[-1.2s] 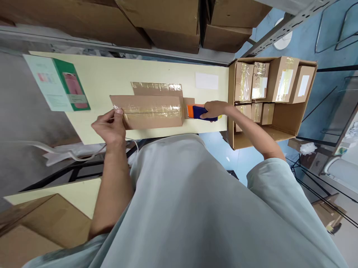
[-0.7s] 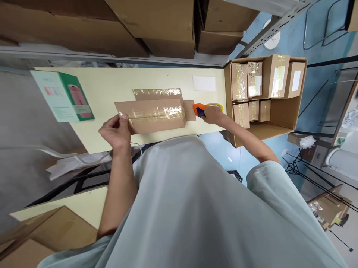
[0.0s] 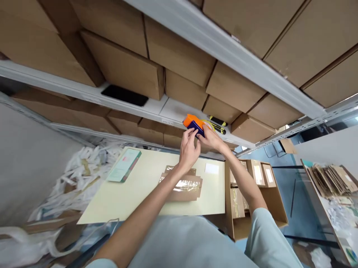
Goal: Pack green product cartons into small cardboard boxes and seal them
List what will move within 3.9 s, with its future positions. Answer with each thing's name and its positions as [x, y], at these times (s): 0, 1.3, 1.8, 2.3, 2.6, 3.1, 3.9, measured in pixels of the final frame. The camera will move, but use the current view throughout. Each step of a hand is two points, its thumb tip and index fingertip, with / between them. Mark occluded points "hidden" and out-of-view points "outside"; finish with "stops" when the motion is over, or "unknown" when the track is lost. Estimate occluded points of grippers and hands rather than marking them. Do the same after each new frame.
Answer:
orange and blue tape dispenser: [195, 125] hidden hidden [183, 120] stops
small cardboard box: [182, 185] [182, 185] [182, 186] [179, 181] [177, 176] [177, 173] [181, 182]
left hand: [197, 141]/[199, 130] [177, 189]/[162, 182] [167, 186]/[163, 186] [156, 185]/[157, 181] [152, 196]/[154, 193] [155, 171]/[156, 169] [174, 188]/[177, 183]
right hand: [198, 135]/[199, 131] [191, 188]/[202, 183] [197, 187]/[200, 182] [198, 185]/[197, 184] [187, 198]/[192, 191] [195, 174]/[198, 171] [197, 182]/[195, 181]

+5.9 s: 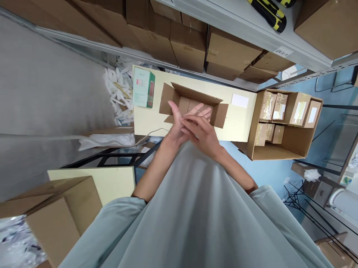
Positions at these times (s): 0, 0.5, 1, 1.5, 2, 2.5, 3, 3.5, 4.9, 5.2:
small cardboard box: [194, 106] [194, 106] [194, 106] [194, 106] [187, 113] [139, 157] [93, 231] [85, 235] [89, 226] [89, 226]
right hand: [183, 128]/[173, 120] [183, 128]/[173, 121] [170, 132]/[168, 123] [221, 119]/[226, 123] [219, 121]/[220, 123] [167, 139]/[174, 136] [77, 222]/[95, 205] [53, 235]/[77, 214] outside [14, 262]/[22, 253]

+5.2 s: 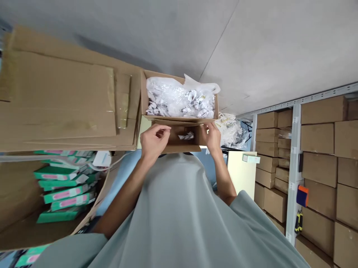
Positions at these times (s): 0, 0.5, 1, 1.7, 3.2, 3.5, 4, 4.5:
crumpled white paper wad: hidden hidden hidden hidden hidden hidden [206, 114] [192, 135]
left hand: [166, 131]/[171, 130] [170, 132]/[173, 130] [167, 136]/[170, 133] [172, 133]/[175, 132] [154, 134]/[157, 129] [152, 138]/[143, 127] [157, 136]/[150, 125] [155, 138]/[151, 128]
right hand: [201, 126]/[200, 125] [209, 91]/[209, 87] [211, 88]/[211, 91] [199, 101]/[202, 98] [202, 120]/[201, 121] [204, 131]/[204, 132] [207, 115]/[207, 113] [196, 136]/[196, 132]

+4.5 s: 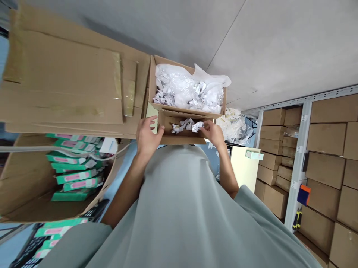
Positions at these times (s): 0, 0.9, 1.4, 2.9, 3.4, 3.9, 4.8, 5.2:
small cardboard box: [182, 127] [209, 155] [239, 181] [256, 188] stops
green product carton: [255, 155] [255, 155] [255, 155] [255, 155] [255, 155] [255, 155] [257, 157] [268, 185]
crumpled white paper wad: [187, 124] [215, 153] [242, 184] [245, 181] [244, 179] [254, 186] [264, 192] [264, 192]
crumpled white paper wad: [177, 129] [206, 151] [237, 179] hidden hidden hidden [258, 183] [258, 183]
crumpled white paper wad: [197, 127] [218, 159] [250, 193] hidden hidden hidden [261, 196] [261, 196]
left hand: [161, 127]/[157, 117] [195, 142]/[202, 138] [235, 165]/[239, 164] [242, 180]/[242, 177] [241, 178]/[240, 175] [249, 179]/[248, 178] [255, 160]/[254, 156] [266, 181]/[272, 180]
right hand: [202, 128]/[202, 124] [226, 170]/[224, 173] [251, 202]/[246, 205] [245, 184]/[244, 181] [241, 182]/[240, 180] unknown

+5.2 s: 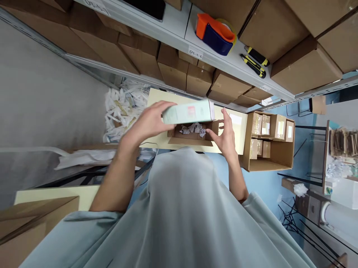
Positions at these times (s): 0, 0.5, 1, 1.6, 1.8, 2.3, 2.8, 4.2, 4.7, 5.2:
small cardboard box: [193, 133] [193, 133] [193, 133] [194, 129] [192, 135] [131, 199] outside outside stops
green product carton: [189, 112] [195, 129] [196, 129] [198, 128] [197, 134] [120, 214] outside outside stops
left hand: [173, 125]/[177, 106] [182, 131]/[188, 125] [185, 131]/[189, 123] [169, 128]/[167, 128] [166, 132]/[166, 133] [102, 217]/[106, 214] outside outside outside outside
right hand: [208, 128]/[220, 108] [207, 133]/[204, 125] [206, 131]/[204, 125] [215, 131]/[214, 133] [215, 134]/[213, 136] [167, 168]/[170, 169] [64, 245]/[74, 239] outside outside outside

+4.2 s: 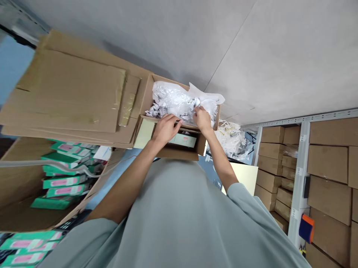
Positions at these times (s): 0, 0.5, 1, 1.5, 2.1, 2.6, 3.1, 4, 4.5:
small cardboard box: [180, 141] [180, 141] [180, 141] [180, 141] [180, 141] [180, 141] [181, 143] [201, 177] [250, 220]
green product carton: [182, 140] [182, 140] [182, 140] [182, 140] [182, 140] [182, 140] [182, 141] [203, 179] [264, 232]
crumpled white paper wad: [195, 112] [188, 136] [176, 140] [175, 133] [173, 134] [171, 135] [171, 137] [190, 162] [236, 196]
crumpled white paper wad: hidden hidden hidden [201, 112] [192, 132] [187, 143] [189, 142] [204, 175] [239, 214]
left hand: [181, 121]/[181, 124] [185, 138]/[189, 127] [172, 142]/[175, 136] [179, 131]/[183, 127] [188, 140]/[193, 130] [180, 146]/[181, 141] [152, 142]/[147, 134] [183, 161]/[179, 163] [235, 192]/[232, 190]
right hand: [196, 114]/[192, 112] [193, 136]/[192, 134] [186, 143]/[184, 142] [202, 115]/[204, 109] [191, 135]/[191, 128] [191, 145]/[187, 140] [204, 146]/[206, 146] [215, 183]/[213, 185] [241, 226]/[238, 226]

